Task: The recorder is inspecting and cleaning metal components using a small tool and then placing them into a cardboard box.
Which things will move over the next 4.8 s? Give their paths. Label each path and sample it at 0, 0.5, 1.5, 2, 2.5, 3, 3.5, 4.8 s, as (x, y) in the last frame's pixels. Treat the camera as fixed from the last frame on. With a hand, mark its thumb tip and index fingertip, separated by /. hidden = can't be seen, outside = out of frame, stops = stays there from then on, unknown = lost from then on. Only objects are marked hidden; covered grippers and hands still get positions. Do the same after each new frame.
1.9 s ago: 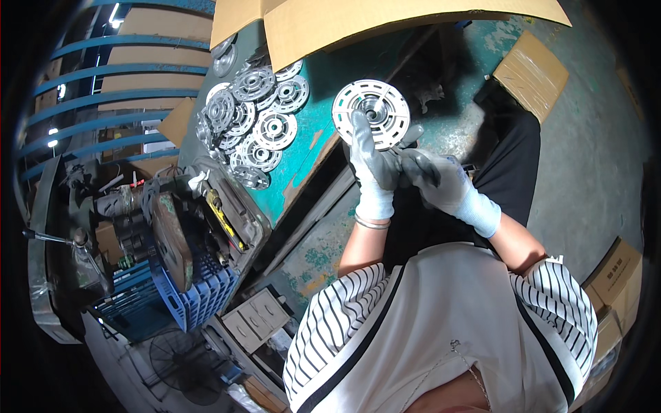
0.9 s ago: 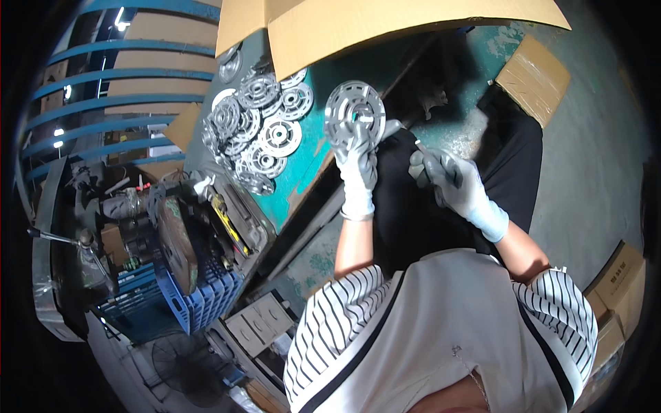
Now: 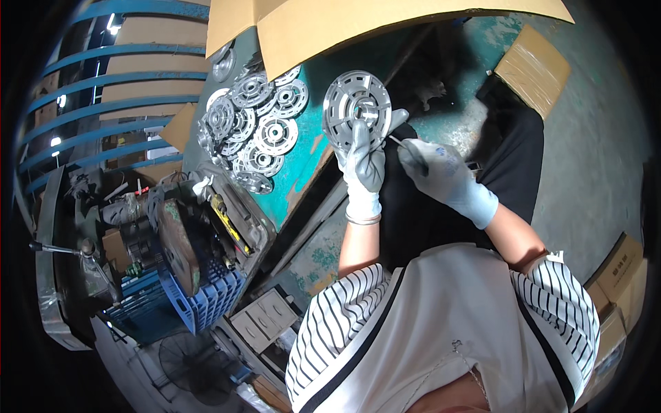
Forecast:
round slotted metal disc: (357, 110) (273, 137) hidden hidden hidden hidden hidden hidden
round slotted metal disc: hidden hidden hidden outside (255, 0) (370, 110) (383, 120) (386, 123)
thin metal scraping tool: (400, 144) (443, 139) (440, 133) (449, 133) (457, 133) (436, 151) (422, 159) (422, 161)
left hand: (370, 140)/(358, 117) (303, 136)/(273, 123) outside outside (240, 29)/(234, 3) (326, 121)/(363, 88) (381, 136)/(391, 116) (406, 144)/(392, 125)
right hand: (407, 160)/(404, 149) (441, 150)/(436, 140) (444, 153)/(438, 135) (457, 140)/(450, 122) (456, 145)/(444, 133) (441, 154)/(425, 158) (430, 178)/(422, 168) (436, 177)/(430, 171)

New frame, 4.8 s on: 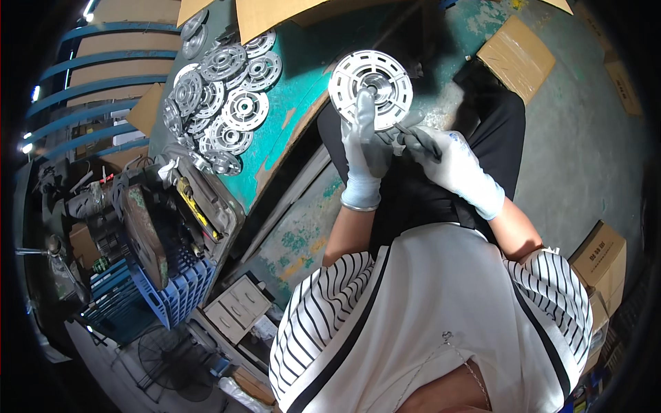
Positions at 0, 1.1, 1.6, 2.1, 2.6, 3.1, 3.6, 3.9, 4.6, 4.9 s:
round slotted metal disc: (371, 90) (382, 98) (379, 101) (390, 104) (388, 99) (372, 92) (372, 90) (374, 91) (368, 91) (355, 92)
thin metal scraping tool: (406, 132) (446, 99) (448, 104) (455, 104) (446, 96) (405, 131) (407, 129) (409, 129) (408, 126) (421, 111)
left hand: (392, 112)/(376, 93) (348, 112)/(367, 83) (339, 115)/(373, 86) (403, 122)/(387, 90) (362, 97)/(386, 81) (356, 97)/(366, 76) (370, 98)/(370, 78) (373, 100)/(373, 79) (365, 98)/(368, 82) (380, 110)/(347, 94)
right hand: (421, 150)/(415, 143) (425, 106)/(424, 90) (422, 113)/(424, 94) (436, 100)/(429, 87) (438, 84)/(426, 84) (421, 150)/(410, 138) (416, 147)/(411, 136) (415, 141)/(410, 136) (415, 133)/(406, 131) (421, 119)/(408, 118)

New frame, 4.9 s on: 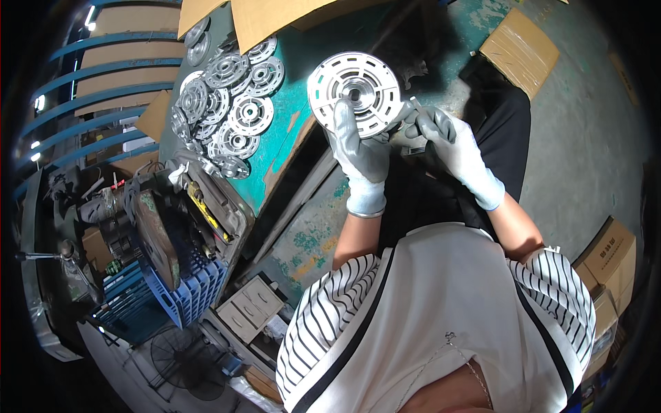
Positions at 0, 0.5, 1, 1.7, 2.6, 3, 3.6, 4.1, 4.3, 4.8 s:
round slotted metal disc: (354, 95) (383, 102) (368, 93) (368, 89) (268, 76) (171, 72) hidden hidden hidden hidden
round slotted metal disc: hidden hidden hidden hidden hidden outside outside hidden outside (362, 77)
thin metal scraping tool: (421, 110) (430, 93) (409, 130) (408, 127) (447, 112) (448, 110) (459, 97) (468, 92) (458, 95) (444, 103)
left hand: (380, 111)/(346, 98) (337, 118)/(370, 89) (349, 92)/(368, 76) (380, 97)/(381, 89) (289, 88)/(269, 69) (201, 54)/(175, 52) outside outside outside (296, 93)/(350, 56)
right hand: (422, 119)/(409, 118) (418, 108)/(413, 99) (425, 143)/(414, 135) (420, 142)/(410, 132) (449, 120)/(443, 111) (449, 112)/(443, 106) (462, 106)/(456, 100) (469, 107)/(463, 93) (464, 106)/(455, 97) (445, 109)/(433, 93)

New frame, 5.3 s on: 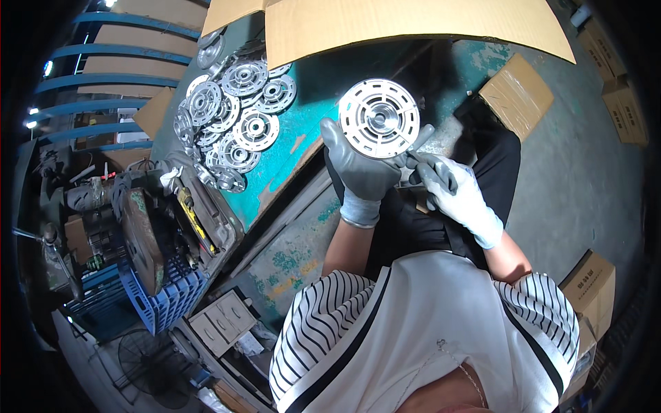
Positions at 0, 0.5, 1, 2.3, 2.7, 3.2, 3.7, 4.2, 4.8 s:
round slotted metal disc: (379, 118) (384, 119) (386, 120) (386, 137) (380, 124) stops
thin metal scraping tool: (416, 158) (413, 161) (413, 162) (446, 133) (416, 159) (408, 163) stops
left hand: (319, 126)/(372, 92) (325, 127)/(378, 92) (337, 125)/(387, 95) (302, 154)/(361, 97) (417, 142)/(397, 128) (422, 143)/(389, 115) (406, 141)/(391, 125) (385, 137)/(384, 122) (400, 144)/(381, 118)
right hand: (424, 175)/(417, 158) (415, 179)/(413, 163) (416, 178)/(414, 163) (432, 141)/(429, 134) (420, 176)/(413, 160) (414, 184)/(412, 164) (412, 184)/(408, 163) (411, 181)/(407, 166) (413, 181)/(409, 157)

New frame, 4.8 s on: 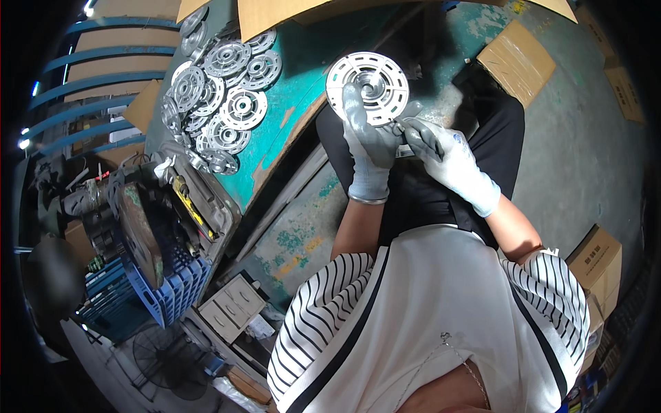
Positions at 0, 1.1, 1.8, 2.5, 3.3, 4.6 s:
round slotted metal disc: (367, 89) (364, 87) (376, 97) (173, 133) hidden hidden
round slotted metal disc: hidden hidden hidden hidden outside (352, 61)
thin metal scraping tool: (403, 126) (438, 97) (433, 75) (423, 90) (448, 93) (451, 106)
left hand: (393, 108)/(369, 81) (376, 106)/(352, 85) (387, 117)/(361, 92) (205, 118)/(179, 130) outside (285, 80)/(345, 35)
right hand: (411, 148)/(405, 122) (441, 112)/(432, 95) (424, 85)/(415, 82) (419, 95)/(408, 95) (442, 95)/(431, 94) (454, 103)/(428, 101)

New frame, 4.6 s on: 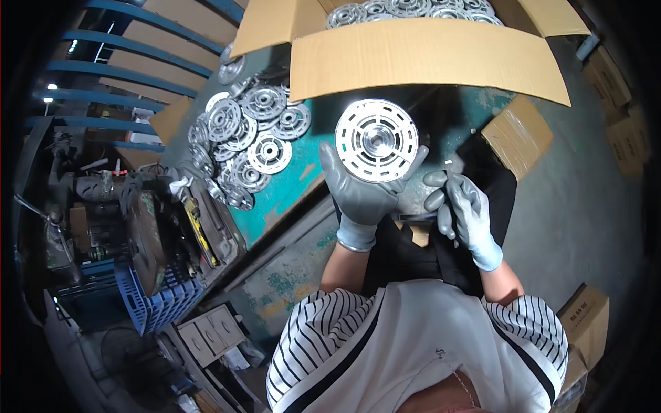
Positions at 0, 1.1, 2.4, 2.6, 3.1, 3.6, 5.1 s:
round slotted metal disc: (377, 140) (388, 162) (393, 167) (394, 167) (388, 168) (385, 168) (392, 163)
thin metal scraping tool: (450, 186) (414, 201) (409, 214) (411, 213) (429, 208) (430, 203) (418, 202)
left hand: (321, 146)/(375, 116) (325, 167)/(378, 135) (333, 167)/(401, 147) (333, 169)/(406, 150) (328, 173)/(405, 150) (358, 193)/(372, 161) (422, 188)/(401, 168)
right hand: (453, 185)/(433, 180) (415, 220)/(412, 203) (419, 224)/(410, 211) (422, 222)/(413, 207) (431, 211)/(422, 200) (425, 205)/(412, 195) (419, 215)/(418, 202)

